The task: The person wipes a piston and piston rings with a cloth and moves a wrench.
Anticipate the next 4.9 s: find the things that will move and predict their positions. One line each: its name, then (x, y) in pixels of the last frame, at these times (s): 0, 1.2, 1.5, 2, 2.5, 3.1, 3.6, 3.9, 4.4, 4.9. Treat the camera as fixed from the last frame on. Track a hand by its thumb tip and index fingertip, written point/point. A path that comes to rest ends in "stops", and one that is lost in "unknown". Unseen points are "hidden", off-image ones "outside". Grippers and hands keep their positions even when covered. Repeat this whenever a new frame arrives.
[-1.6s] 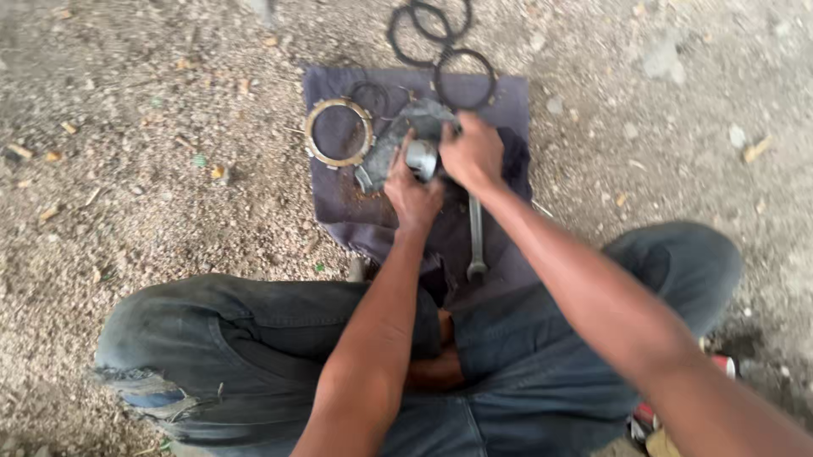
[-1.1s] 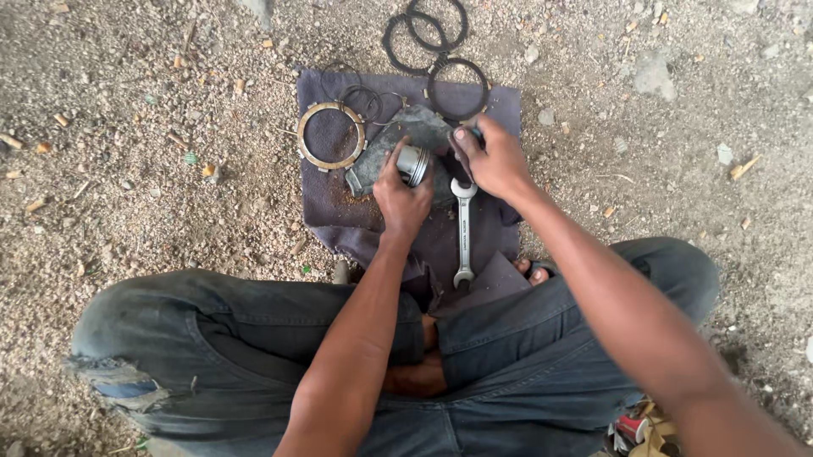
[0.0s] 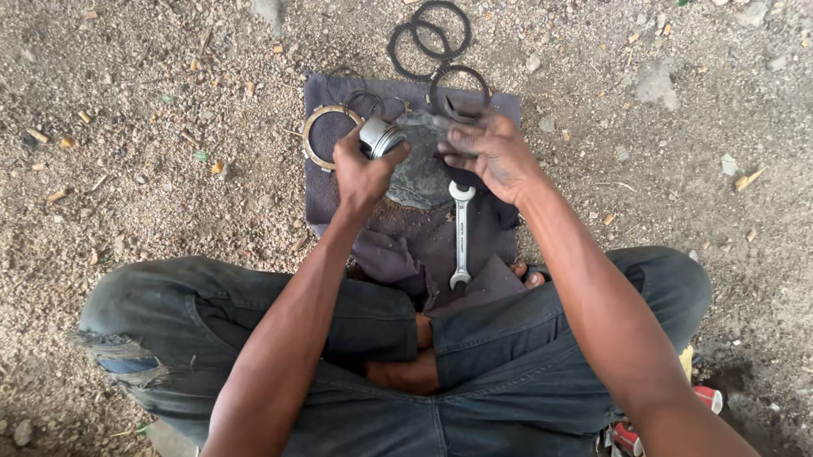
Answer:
silver metal piston: (381, 137) (382, 145) (385, 147) (380, 144) (380, 143) (380, 141) (381, 142) (378, 137) (384, 152) (374, 158)
small dark piece of sandpaper: (457, 114) (395, 147) (395, 147) (395, 146) (396, 145) (397, 145) (421, 137) (434, 132) (415, 141) hidden
left hand: (404, 148)/(392, 126) (400, 158)/(393, 120) (416, 152)/(397, 120) (406, 141)/(393, 112) (414, 142)/(388, 109) (407, 138)/(385, 104) (396, 150)/(386, 109) (403, 144)/(389, 108) (364, 126)/(382, 115) (363, 131)/(373, 123)
right hand: (453, 128)/(447, 114) (403, 166)/(389, 139) (409, 172)/(390, 156) (409, 171)/(384, 159) (420, 170)/(388, 158) (405, 171)/(387, 159) (415, 164)/(396, 155) (432, 132)/(427, 121) (412, 142)/(407, 127) (398, 183)/(378, 170)

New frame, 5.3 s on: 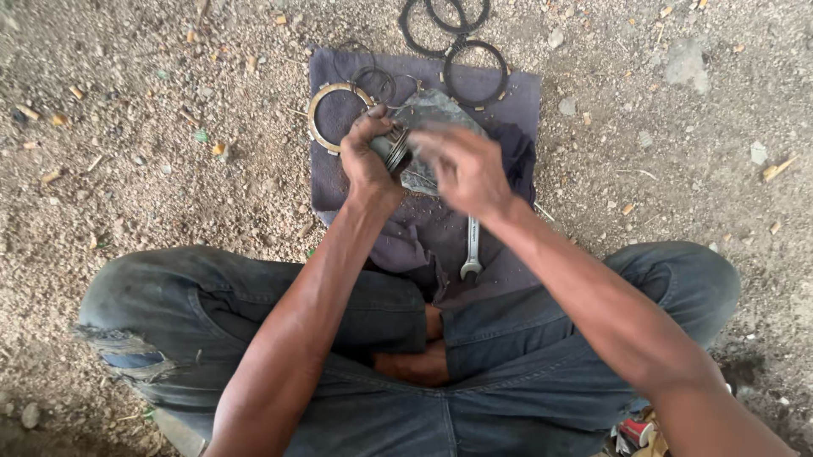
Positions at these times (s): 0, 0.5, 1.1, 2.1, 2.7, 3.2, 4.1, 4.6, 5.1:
silver metal piston: (391, 147) (392, 143) (409, 153) stops
left hand: (382, 126)/(383, 105) (385, 117)/(385, 98) (406, 131)/(402, 117) (408, 138)/(404, 121) (408, 133)/(405, 117) (407, 133)/(406, 119) (413, 134)/(410, 122) (414, 133)/(408, 119) (421, 137)/(413, 123)
right hand: (428, 150)/(410, 137) (457, 124)/(450, 114) (445, 121)/(449, 134) (446, 122)/(447, 135) (447, 124)/(455, 127) (444, 125)/(453, 130) (448, 122)/(453, 131) (449, 127)/(454, 134) (454, 127)/(461, 132)

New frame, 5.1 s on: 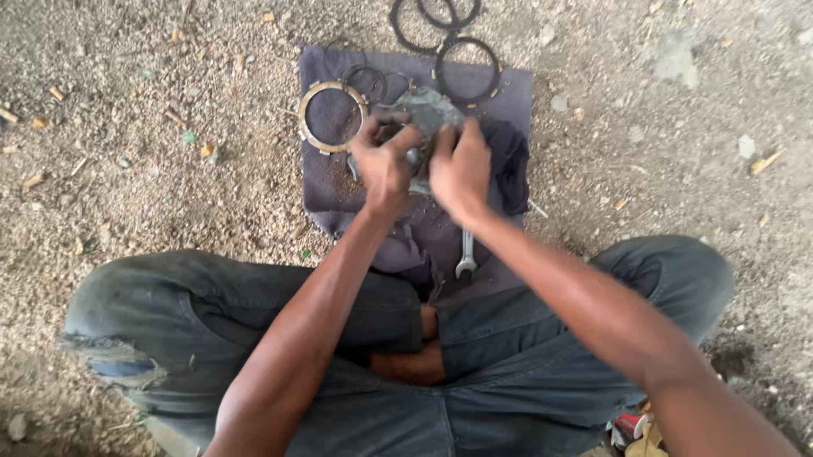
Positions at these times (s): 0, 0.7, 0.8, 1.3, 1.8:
left hand: (414, 134)/(407, 119) (398, 126)/(397, 124) (397, 124)/(395, 117) (392, 131)/(392, 129) (396, 134)/(394, 133)

